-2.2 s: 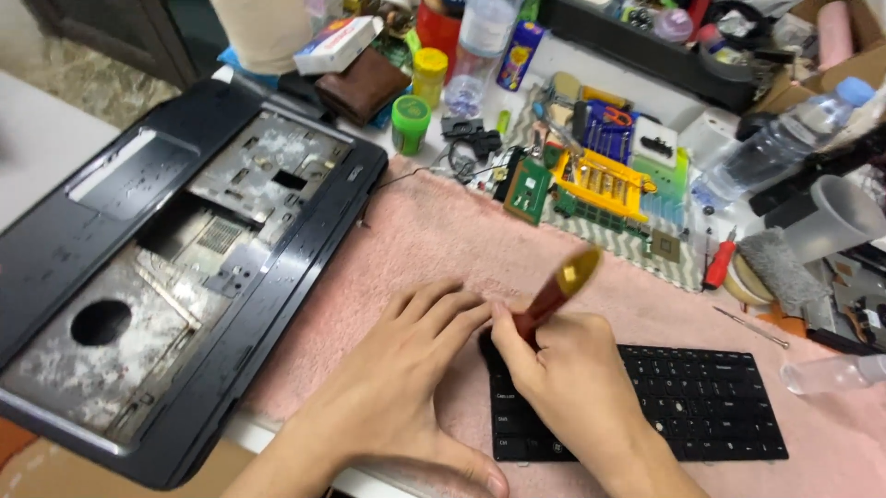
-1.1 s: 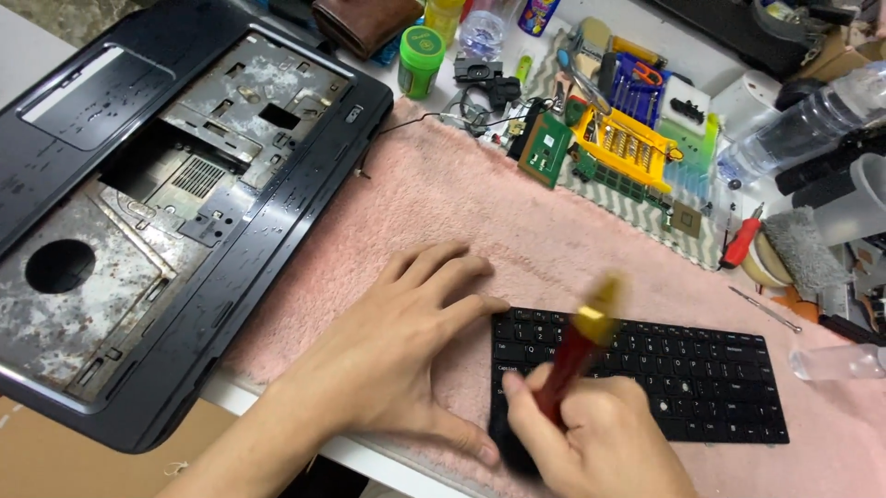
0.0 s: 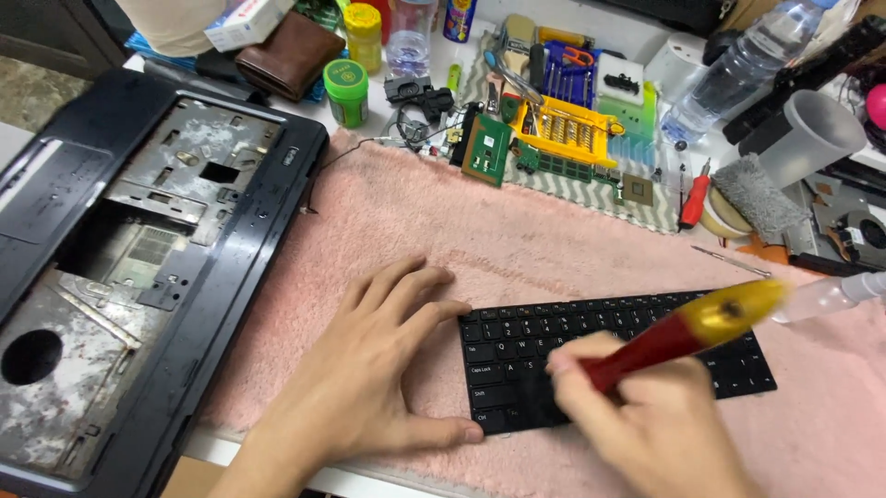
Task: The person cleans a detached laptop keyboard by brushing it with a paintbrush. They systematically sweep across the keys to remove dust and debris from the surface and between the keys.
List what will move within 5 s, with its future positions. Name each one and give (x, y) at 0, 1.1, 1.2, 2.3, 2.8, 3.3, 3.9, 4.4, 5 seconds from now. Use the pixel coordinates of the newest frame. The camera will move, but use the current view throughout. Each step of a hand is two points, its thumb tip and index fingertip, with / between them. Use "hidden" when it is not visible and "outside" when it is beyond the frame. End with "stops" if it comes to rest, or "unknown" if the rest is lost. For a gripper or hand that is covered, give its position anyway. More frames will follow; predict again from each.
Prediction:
red and yellow paintbrush: (644, 349) (636, 264) (645, 247) hidden (548, 247) (499, 290) (561, 234) (545, 346) (604, 327)
black laptop keyboard: (616, 353) (621, 355) (617, 349) (619, 334) (622, 340) stops
left hand: (479, 444)/(465, 313) (464, 364)/(470, 288) (467, 370)/(466, 282) (469, 374)/(477, 265) (464, 377)/(474, 255) (479, 414)/(463, 236) (484, 414)/(466, 234) (495, 383)/(481, 259) (492, 383)/(482, 260)
right hand: (563, 372)/(555, 376) (557, 292)/(544, 256) (563, 282)/(547, 242) unknown

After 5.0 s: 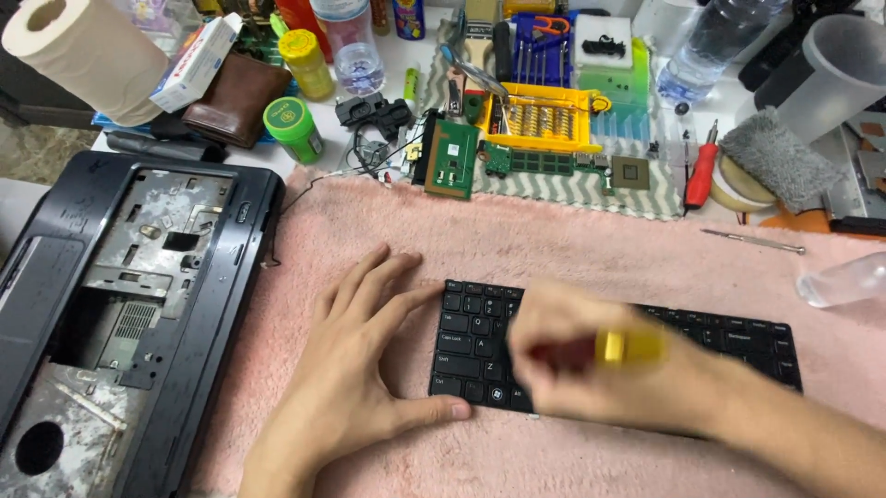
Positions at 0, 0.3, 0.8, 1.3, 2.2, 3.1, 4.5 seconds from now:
red and yellow paintbrush: (581, 353) (589, 333) (608, 377) (651, 340) (679, 337) (714, 356) outside
left hand: (469, 421)/(444, 291) (468, 419)/(446, 288) (470, 421)/(446, 292) (469, 423)/(447, 292) (464, 421)/(442, 291) (452, 416)/(440, 290) (420, 346)/(439, 292)
right hand: (531, 368)/(527, 369) (536, 353)/(542, 353) (550, 395)/(560, 406) (574, 351)/(585, 364) (618, 380)/(631, 390) (692, 405)/(703, 410) (826, 352)/(813, 334)

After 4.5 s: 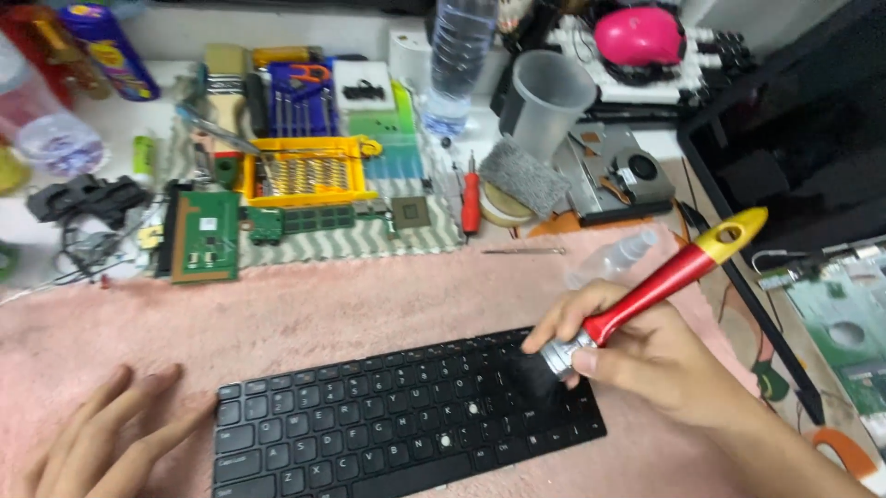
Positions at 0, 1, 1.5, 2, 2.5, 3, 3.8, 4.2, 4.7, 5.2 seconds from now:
red and yellow paintbrush: (644, 296) (628, 344) (629, 342) (624, 344) (633, 334) (638, 386) (619, 391) (648, 438) (642, 395) (659, 415)
left hand: (198, 482)/(217, 400) outside/(213, 409) outside/(212, 413) outside/(206, 413) outside/(209, 414) outside/(207, 415) outside/(213, 415) outside/(212, 404) outside/(208, 400) outside/(210, 401)
right hand: (570, 358)/(558, 343) (548, 360)/(543, 349) (533, 364)/(570, 378) (543, 321)/(580, 352) (552, 329)/(568, 352) (554, 360)/(566, 388) (533, 375)/(560, 391) (540, 433)/(580, 446) (540, 375)/(583, 398) (553, 398)/(597, 421)

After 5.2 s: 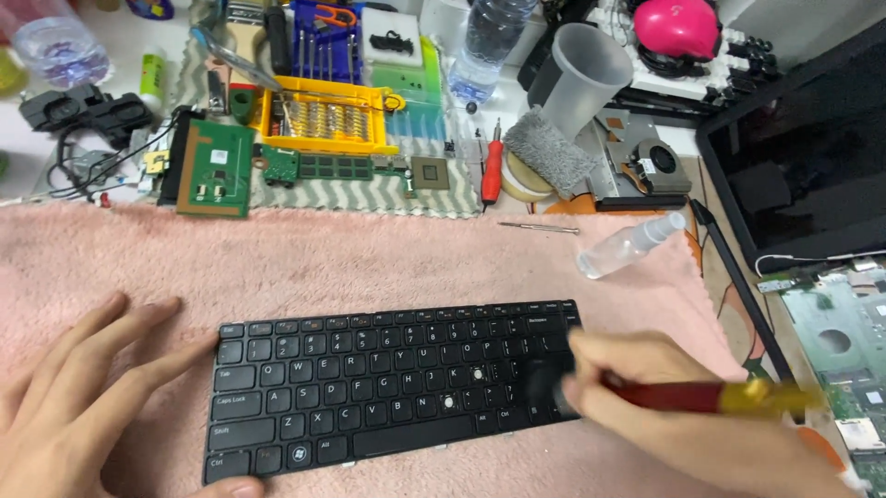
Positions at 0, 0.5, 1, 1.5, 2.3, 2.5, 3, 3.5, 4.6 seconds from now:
red and yellow paintbrush: (667, 396) (698, 389) (710, 405) (374, 292) (625, 280) (583, 259) (242, 298) (659, 289) (669, 326)
left hand: (261, 490)/(213, 339) (263, 487)/(213, 342) (193, 438)/(207, 347) (262, 485)/(181, 318) (252, 481)/(218, 347) (252, 475)/(218, 343) (257, 476)/(169, 308) (253, 467)/(216, 328) (260, 476)/(214, 329)
right hand: (560, 371)/(603, 397) (577, 388)/(629, 408) (627, 396)/(666, 398) (285, 341)/(298, 326) (585, 299)/(583, 295) (553, 280)/(573, 315) (193, 323)/(229, 351) (610, 303)/(617, 325) (589, 336)/(580, 350)

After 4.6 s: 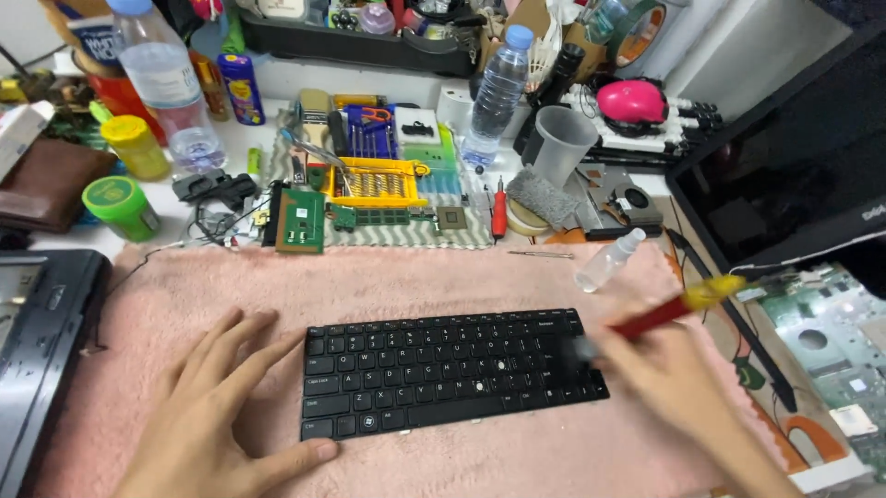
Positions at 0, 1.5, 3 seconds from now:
red and yellow paintbrush: (648, 320) (393, 372) (360, 347)
left hand: (330, 456)/(301, 334) (292, 387)/(309, 348) (307, 447)/(262, 307)
right hand: (586, 333)/(582, 348) (341, 395)/(357, 416) (306, 387)/(300, 391)

